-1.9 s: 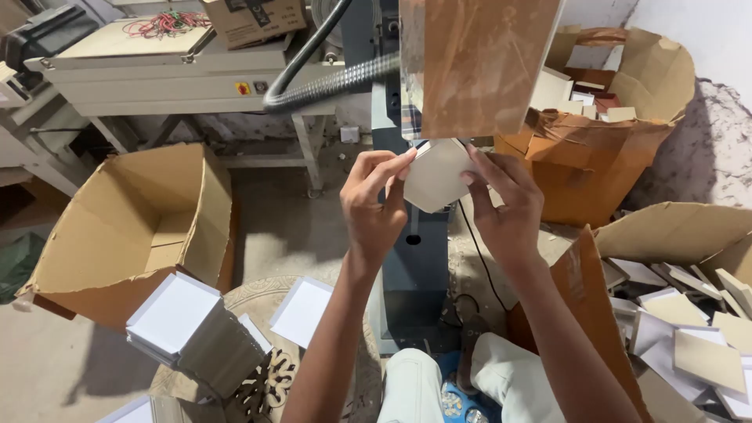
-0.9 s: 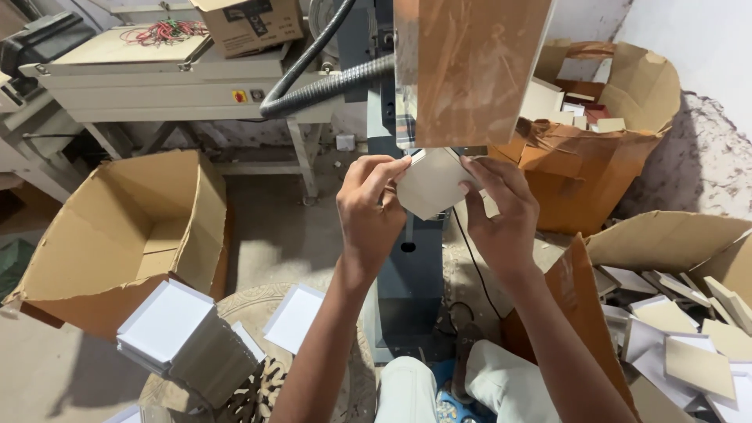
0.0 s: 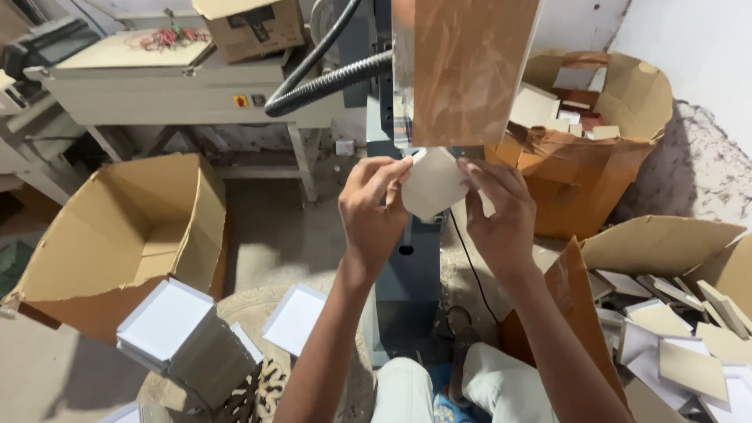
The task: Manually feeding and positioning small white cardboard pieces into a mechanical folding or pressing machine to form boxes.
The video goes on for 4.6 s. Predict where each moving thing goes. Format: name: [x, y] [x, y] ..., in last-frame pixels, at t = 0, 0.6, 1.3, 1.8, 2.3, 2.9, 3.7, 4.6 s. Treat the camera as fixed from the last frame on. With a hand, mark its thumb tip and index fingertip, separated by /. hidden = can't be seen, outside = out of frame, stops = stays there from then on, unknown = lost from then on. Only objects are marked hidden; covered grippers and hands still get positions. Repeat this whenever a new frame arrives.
shallow white cardboard box: [432, 183] [457, 187] [439, 191] [498, 276] hidden hidden hidden hidden
shallow white cardboard box: [294, 320] [294, 320] [294, 320] [294, 320] [303, 322] [437, 222] [450, 194] [433, 180]
left hand: [398, 174]/[408, 156] [422, 198]/[441, 186] [401, 184]/[410, 163] [427, 266]/[433, 250] [322, 341]/[322, 342] [410, 208]/[409, 186] [435, 197]/[441, 186] [410, 190]/[425, 173]
right hand: [469, 189]/[461, 160] [465, 211]/[461, 182] [472, 193]/[476, 172] [573, 288]/[579, 279] unknown

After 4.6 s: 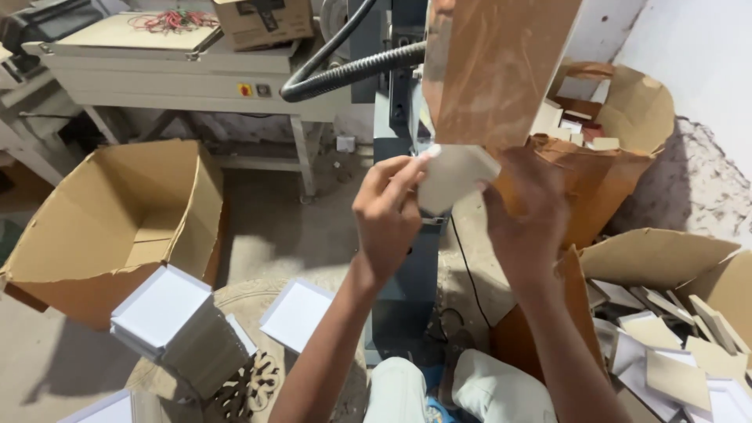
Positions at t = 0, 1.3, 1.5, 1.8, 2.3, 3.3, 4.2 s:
shallow white cardboard box: [454, 177] [445, 185] [447, 185] [506, 242] outside [708, 422] [708, 422]
shallow white cardboard box: [295, 315] [295, 315] [295, 315] [295, 315] [304, 311] [465, 189] [469, 186]
left hand: [422, 188]/[440, 171] [406, 178]/[415, 157] [407, 175]/[414, 159] [415, 234]/[413, 220] [327, 328]/[323, 328] [428, 180]/[429, 154] [436, 190]/[457, 173]
right hand: [478, 192]/[494, 160] [474, 189]/[477, 161] [477, 192]/[482, 167] [567, 262]/[579, 251] [684, 399]/[697, 398] [483, 198]/[497, 163] [482, 204]/[492, 177]

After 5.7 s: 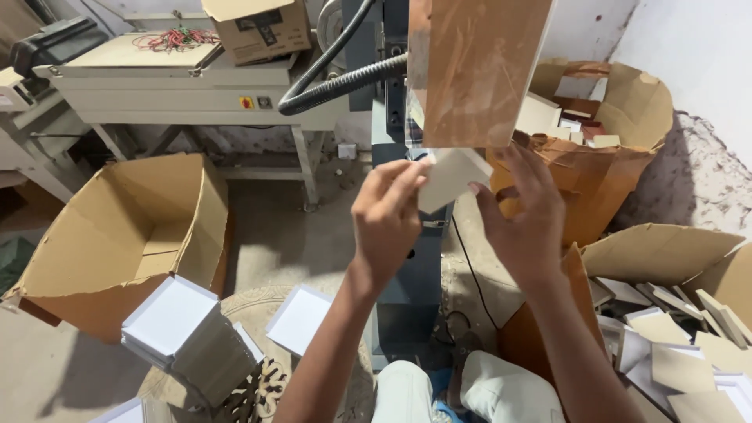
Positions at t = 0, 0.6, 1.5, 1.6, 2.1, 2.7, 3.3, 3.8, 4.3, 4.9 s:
shallow white cardboard box: [451, 177] [438, 186] [439, 181] [438, 182] [462, 218] [707, 409] [700, 407] stops
shallow white cardboard box: [298, 320] [298, 320] [298, 320] [298, 320] [298, 320] [306, 316] [449, 188] [442, 177] [439, 174] [445, 179]
left hand: [422, 184]/[433, 165] [412, 173]/[416, 156] [407, 176]/[412, 156] [406, 177]/[412, 157] [412, 218]/[412, 198] [323, 350]/[322, 348] [408, 176]/[411, 149] [406, 179]/[417, 154] [398, 164]/[403, 147] [399, 180]/[412, 163]
right hand: [475, 185]/[485, 149] [469, 189]/[465, 164] [474, 189]/[468, 164] [473, 190]/[468, 165] [515, 233]/[520, 219] [654, 396]/[663, 397] [477, 183]/[486, 156] [464, 184]/[469, 162] [469, 180]/[478, 158] [474, 185]/[478, 166]

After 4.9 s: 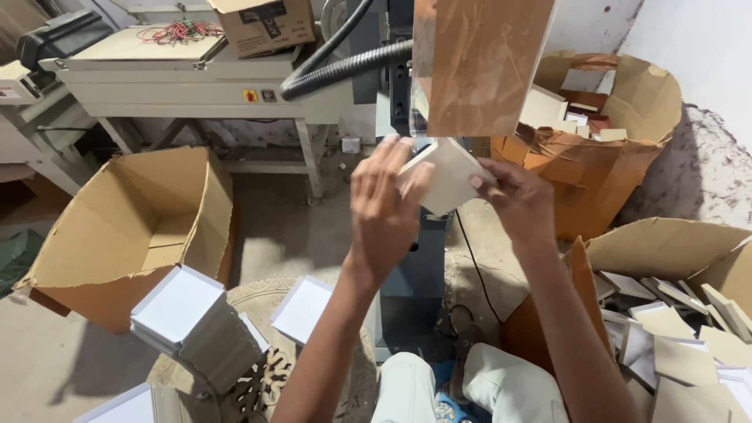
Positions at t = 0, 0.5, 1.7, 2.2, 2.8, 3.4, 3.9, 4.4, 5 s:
shallow white cardboard box: [444, 176] [446, 179] [450, 185] [668, 256] [689, 357] stops
shallow white cardboard box: [302, 309] [302, 309] [302, 309] [302, 309] [319, 305] [449, 174] [441, 174] [442, 170] [472, 189]
left hand: [400, 176]/[413, 160] [406, 178]/[416, 159] [419, 176]/[422, 156] [374, 277]/[372, 268] [338, 331]/[337, 327] [412, 170]/[418, 148] [408, 175]/[428, 154] [408, 164]/[419, 145] [445, 192]/[454, 185]
right hand: [474, 181]/[479, 162] [475, 184]/[476, 160] [477, 189]/[481, 161] [719, 312]/[710, 310] [587, 315]/[589, 307] [474, 177]/[480, 150] [471, 179]/[477, 160] [476, 179]/[474, 155] [473, 208]/[474, 184]

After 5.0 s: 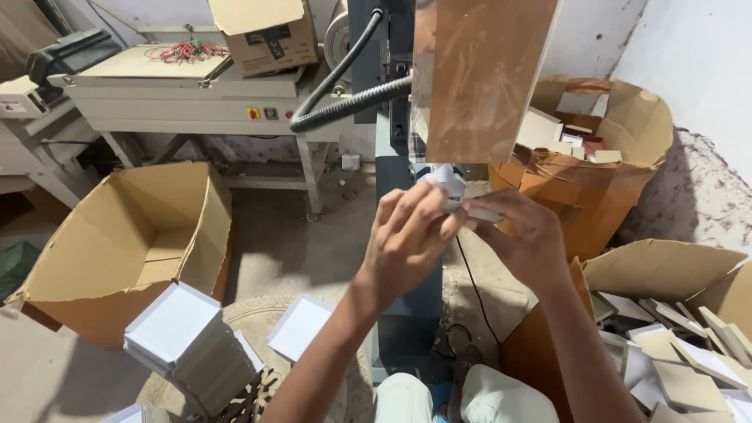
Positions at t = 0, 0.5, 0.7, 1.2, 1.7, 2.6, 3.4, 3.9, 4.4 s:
shallow white cardboard box: [468, 209] [438, 195] [443, 196] [447, 193] [452, 198] hidden hidden hidden hidden
shallow white cardboard box: [300, 328] [300, 328] [300, 328] [300, 328] [300, 328] [420, 319] [442, 195] [450, 187] [439, 193]
left hand: [442, 211]/[451, 204] [407, 186]/[414, 173] [408, 188]/[414, 180] [409, 185]/[418, 169] [413, 187]/[420, 175] [383, 329]/[378, 326] [404, 190]/[419, 169] [414, 186]/[424, 166] [404, 188]/[418, 167]
right hand: [470, 227]/[470, 203] [468, 196]/[469, 175] [467, 199]/[473, 178] [472, 199]/[473, 175] [477, 206]/[485, 186] [477, 344]/[486, 307] [466, 196]/[471, 173] [473, 195]/[487, 170] [470, 196]/[476, 175]

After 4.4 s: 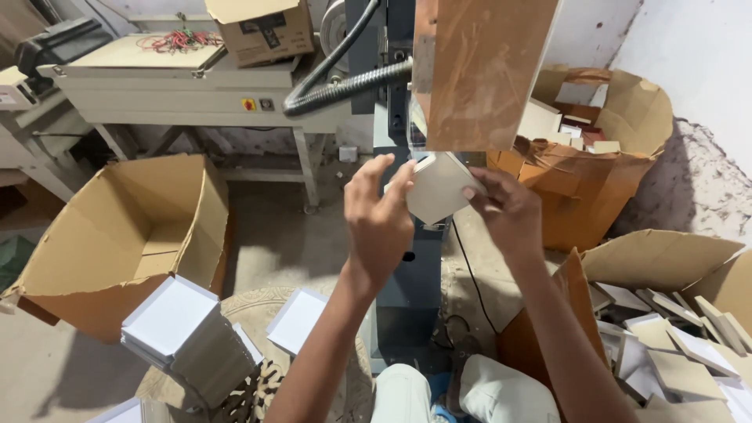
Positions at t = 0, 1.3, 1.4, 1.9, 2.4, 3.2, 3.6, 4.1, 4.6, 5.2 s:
shallow white cardboard box: [438, 187] [434, 194] [431, 188] [445, 203] [530, 277] [673, 401] stops
shallow white cardboard box: [296, 322] [296, 322] [296, 322] [296, 322] [308, 323] [435, 305] [445, 191] stops
left hand: [401, 181]/[416, 160] [390, 192]/[408, 168] [389, 192]/[406, 168] [402, 195]/[409, 177] [335, 347]/[325, 343] [390, 308]/[388, 305] [411, 185]/[419, 164] [407, 184]/[417, 163] [408, 185]/[418, 164] [423, 188]/[432, 173]
right hand: [469, 190]/[476, 168] [463, 194]/[471, 169] [461, 194]/[467, 169] [488, 215]/[495, 194] unknown

